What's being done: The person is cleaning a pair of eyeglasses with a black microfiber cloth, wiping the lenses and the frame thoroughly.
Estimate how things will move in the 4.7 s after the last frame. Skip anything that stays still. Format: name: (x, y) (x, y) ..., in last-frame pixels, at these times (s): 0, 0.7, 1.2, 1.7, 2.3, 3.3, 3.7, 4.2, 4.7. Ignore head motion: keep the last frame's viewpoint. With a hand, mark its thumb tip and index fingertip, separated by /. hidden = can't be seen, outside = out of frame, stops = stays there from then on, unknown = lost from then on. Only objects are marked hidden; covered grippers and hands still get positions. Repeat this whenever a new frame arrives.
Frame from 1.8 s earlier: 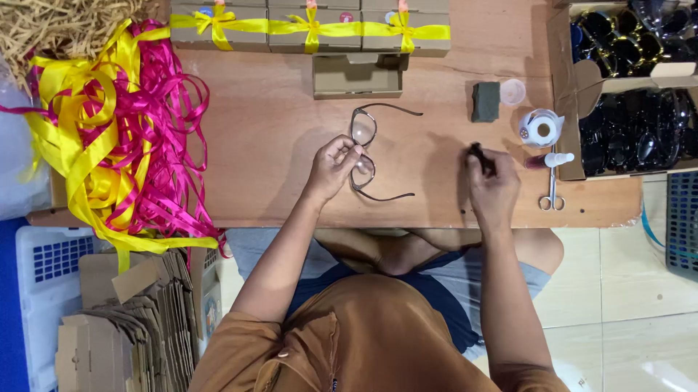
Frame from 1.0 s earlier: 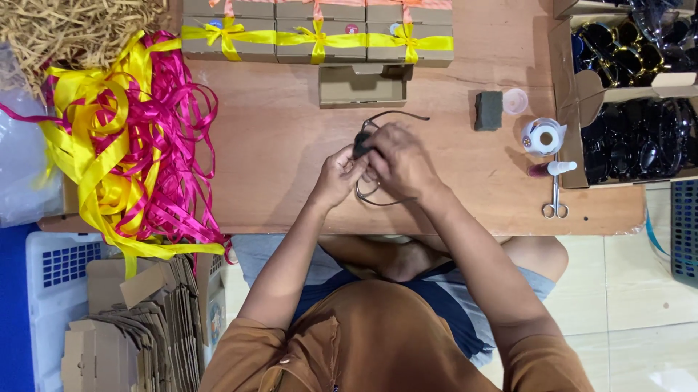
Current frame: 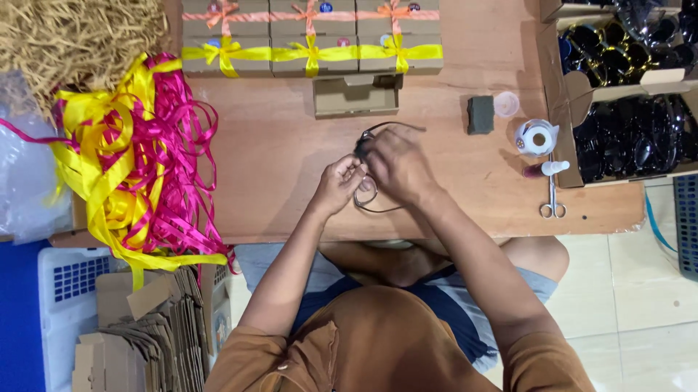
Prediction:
dark-framed clear eyeglasses: (365, 168) (365, 166) (366, 162) (360, 155) (358, 149) (363, 154) (363, 154) (363, 158) (375, 171)
black microfiber cloth: (363, 147) (376, 145) (363, 188) (385, 163) (394, 158) (379, 156) (377, 162) (376, 172) (372, 154)
left hand: (361, 168)/(363, 172) (364, 167)/(365, 170) (364, 159)/(364, 166) (356, 155)/(358, 158) (354, 150)/(356, 151) (361, 156)/(365, 161) (361, 156)/(364, 160) (361, 159)/(365, 164) (372, 170)/(373, 175)
right hand: (370, 154)/(366, 149) (382, 147)/(380, 142) (366, 195)/(365, 192) (393, 167)/(391, 162) (404, 161)/(398, 155) (382, 175)/(377, 163) (374, 182)/(369, 177) (372, 189)/(375, 182) (375, 152)/(377, 149)

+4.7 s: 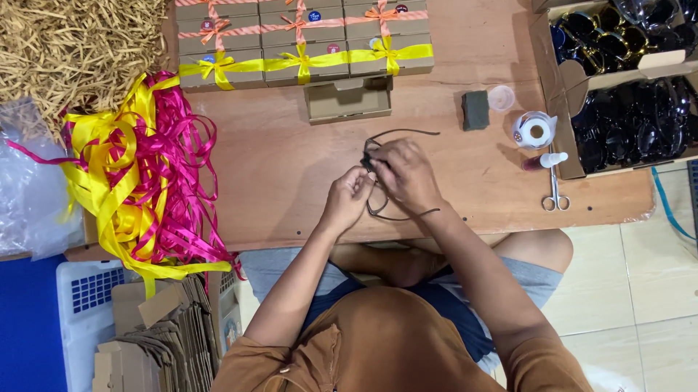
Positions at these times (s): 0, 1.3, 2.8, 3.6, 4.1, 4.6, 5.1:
black microfiber cloth: (369, 161) (385, 161) (383, 163) (399, 165) stops
right hand: (372, 160)/(373, 156) (400, 156)/(391, 151) (383, 170)/(393, 159) (408, 165)/(413, 157) stops

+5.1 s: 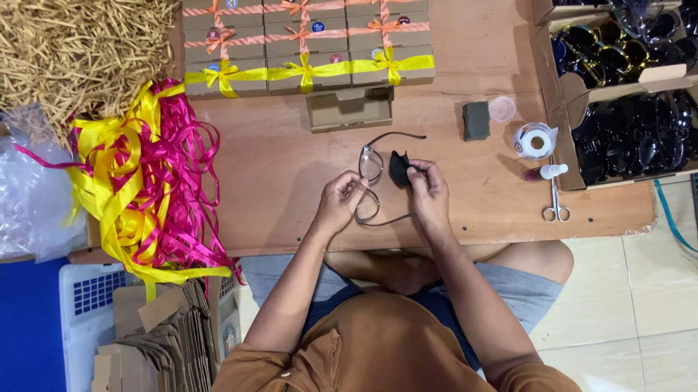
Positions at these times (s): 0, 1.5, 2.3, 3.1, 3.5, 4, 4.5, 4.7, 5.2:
black microfiber cloth: (399, 169) (372, 160) (379, 158) (378, 155) (372, 157) (392, 154) (378, 164) (377, 161) (397, 156)
right hand: (410, 170)/(408, 162) (380, 159)/(376, 153) (399, 158)/(395, 150) (382, 164)/(374, 153) (377, 166)/(371, 160) (404, 153)/(404, 148) (377, 173)/(377, 162) (392, 160)/(378, 157) (404, 155)/(402, 148)

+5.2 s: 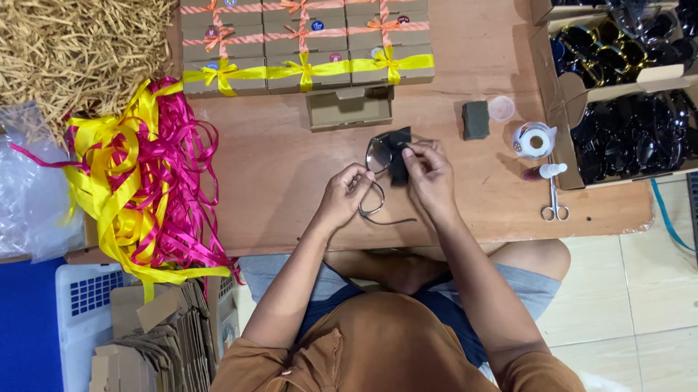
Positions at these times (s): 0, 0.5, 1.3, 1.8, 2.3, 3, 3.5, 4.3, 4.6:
dark-framed clear eyeglasses: (375, 177) (374, 178) (363, 164) (365, 162) (367, 164) (369, 162) (366, 157) stops
black microfiber cloth: (398, 154) (380, 151) (386, 176) (371, 179) (373, 183) (378, 181) (378, 178) (384, 174) (385, 164)
left hand: (371, 177)/(373, 182) (371, 178)/(372, 182) (359, 164)/(363, 166) (361, 165)/(365, 166) (360, 166)/(365, 168) (363, 164)/(369, 165) (362, 162)/(367, 163) stops
right hand: (405, 152)/(404, 145) (375, 160)/(380, 149) (396, 171)/(397, 171) (365, 181)/(371, 180) (373, 183)/(381, 179) (374, 175)/(389, 155) (370, 182)/(381, 159) (412, 168)/(397, 167) (391, 183)/(392, 179)

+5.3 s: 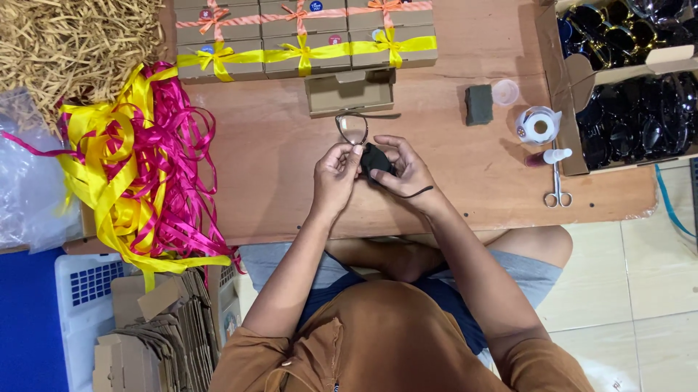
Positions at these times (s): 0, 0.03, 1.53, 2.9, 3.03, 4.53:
dark-framed clear eyeglasses: (361, 146) (361, 146) (352, 145) (384, 161) (385, 159) (379, 136)
black microfiber cloth: (375, 161) (375, 161) (384, 163) (398, 139) (399, 135) (379, 150)
left hand: (359, 150)/(362, 153) (359, 151)/(363, 153) (351, 151)/(352, 152) (354, 151)/(385, 176) (358, 151)/(388, 176) (348, 144)/(376, 146)
right hand: (371, 175)/(378, 137) (370, 174)/(377, 136) (401, 156)/(396, 147) (391, 138)/(413, 108) (385, 139)/(407, 106) (379, 150)/(397, 140)

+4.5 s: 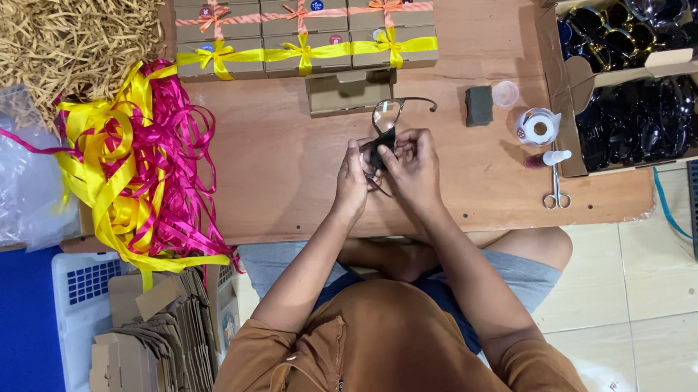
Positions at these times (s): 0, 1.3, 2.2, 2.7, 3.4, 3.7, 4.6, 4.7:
dark-framed clear eyeglasses: (381, 135) (372, 154) (379, 156) (358, 148) (391, 163) (385, 167) (381, 171) (380, 171)
black microfiber cloth: (381, 149) (383, 167) (389, 170) (404, 159) (415, 146) (407, 148) (401, 152) (400, 155)
left hand: (350, 142)/(377, 145) (380, 155)/(379, 155) (384, 160)/(376, 155) (360, 145)/(358, 146) (350, 156)/(379, 159) (372, 157)/(389, 184) (373, 165)/(381, 181) (371, 164)/(378, 179)
right hand: (380, 148)/(398, 139) (385, 168)/(391, 130) (392, 171)/(390, 142) (411, 154)/(406, 156) (414, 145)/(412, 140) (401, 153)/(403, 140) (395, 154)/(398, 143) (397, 158)/(399, 144)

